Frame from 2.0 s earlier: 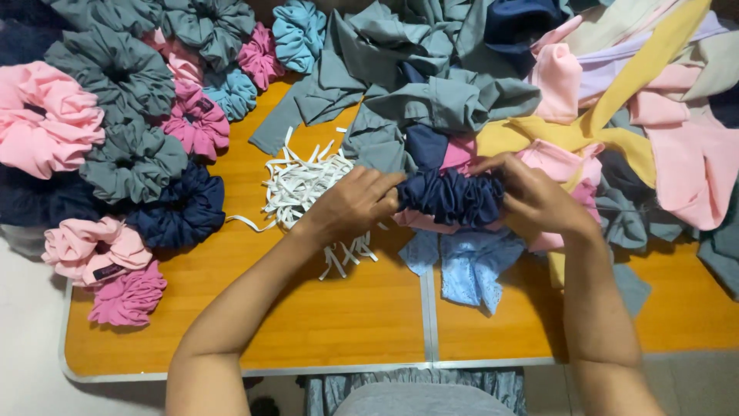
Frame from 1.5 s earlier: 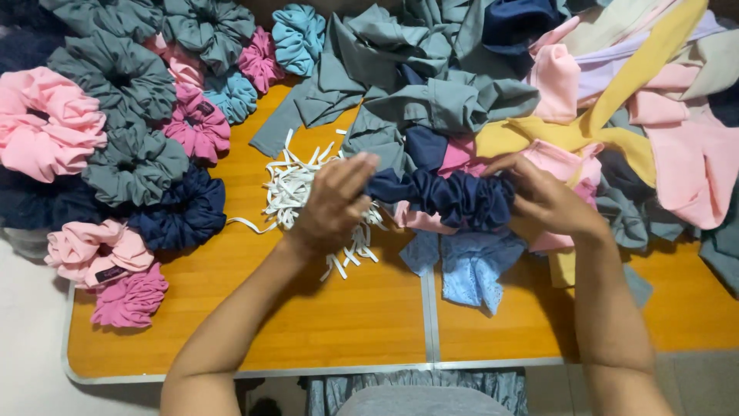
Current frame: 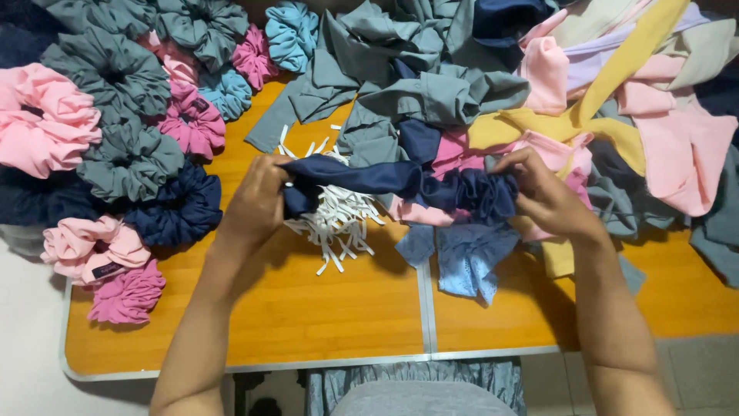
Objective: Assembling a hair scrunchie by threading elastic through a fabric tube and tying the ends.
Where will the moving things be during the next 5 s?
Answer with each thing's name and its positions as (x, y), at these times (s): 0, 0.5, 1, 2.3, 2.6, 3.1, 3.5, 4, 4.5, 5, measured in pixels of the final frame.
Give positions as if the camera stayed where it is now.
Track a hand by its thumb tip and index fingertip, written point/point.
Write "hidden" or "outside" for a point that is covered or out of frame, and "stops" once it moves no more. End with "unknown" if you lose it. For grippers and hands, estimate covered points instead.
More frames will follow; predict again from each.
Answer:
navy fabric scrunchie tube: (404, 183) (420, 192) (420, 207) (417, 205) (397, 182) (397, 172) (414, 204) (396, 189) (411, 212) (372, 184)
left hand: (289, 183)/(298, 188) (343, 204)/(349, 198) (402, 223)/(397, 220) (384, 206)/(386, 203) (328, 181)/(328, 182) (317, 177)/(322, 183) (407, 217)/(399, 215) (351, 195)/(351, 199) (406, 217)/(404, 213) (326, 171)/(332, 176)
right hand: (509, 194)/(494, 169) (488, 189)/(478, 160) (454, 193)/(439, 173) (456, 193)/(435, 162) (465, 174)/(456, 151) (474, 172)/(466, 144) (438, 192)/(428, 171) (449, 178)/(439, 153) (428, 193)/(420, 175) (455, 175)/(447, 151)

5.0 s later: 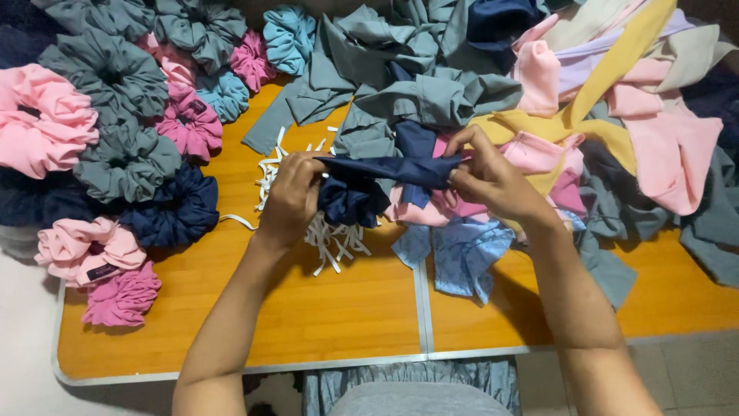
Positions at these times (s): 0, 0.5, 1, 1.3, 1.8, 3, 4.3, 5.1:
navy fabric scrunchie tube: (372, 183) (407, 220) (368, 197) (387, 198) (379, 201) (381, 188) (388, 202) (405, 198)
white elastic strip: hidden hidden (410, 186) (404, 184) (393, 182) (345, 172) (392, 153) (404, 144)
left hand: (326, 170)/(332, 175) (398, 212)/(399, 210) (338, 179)/(342, 187) (370, 181)/(369, 189) (349, 174)/(352, 175) (346, 171)/(348, 172) (366, 184)/(367, 191) (382, 166)/(396, 165)
right hand: (452, 174)/(445, 151) (426, 192)/(417, 174) (420, 183)/(416, 161) (414, 187)/(405, 166) (414, 181)/(410, 168) (433, 149)/(429, 138) (383, 156)/(382, 146) (398, 143)/(397, 136)

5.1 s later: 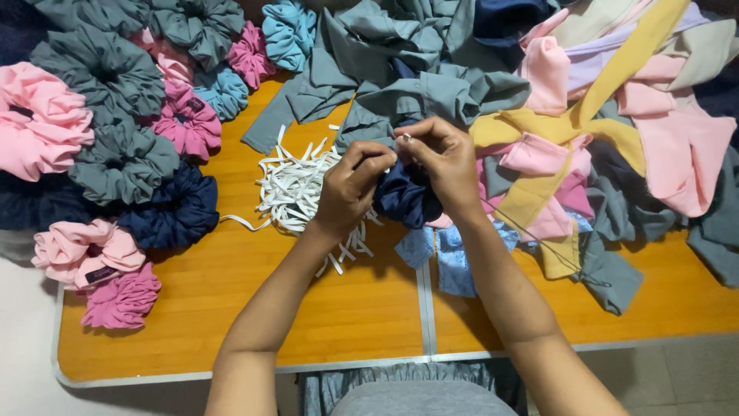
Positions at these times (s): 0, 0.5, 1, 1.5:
white elastic strip: (405, 139) (423, 132) (412, 143) (411, 151)
left hand: (383, 162)/(398, 161) (421, 148)/(414, 137) (418, 150)/(401, 139) (417, 153)/(398, 135)
right hand: (399, 138)/(398, 131) (426, 129)/(432, 121) (418, 143)/(417, 139) (416, 152)/(413, 145)

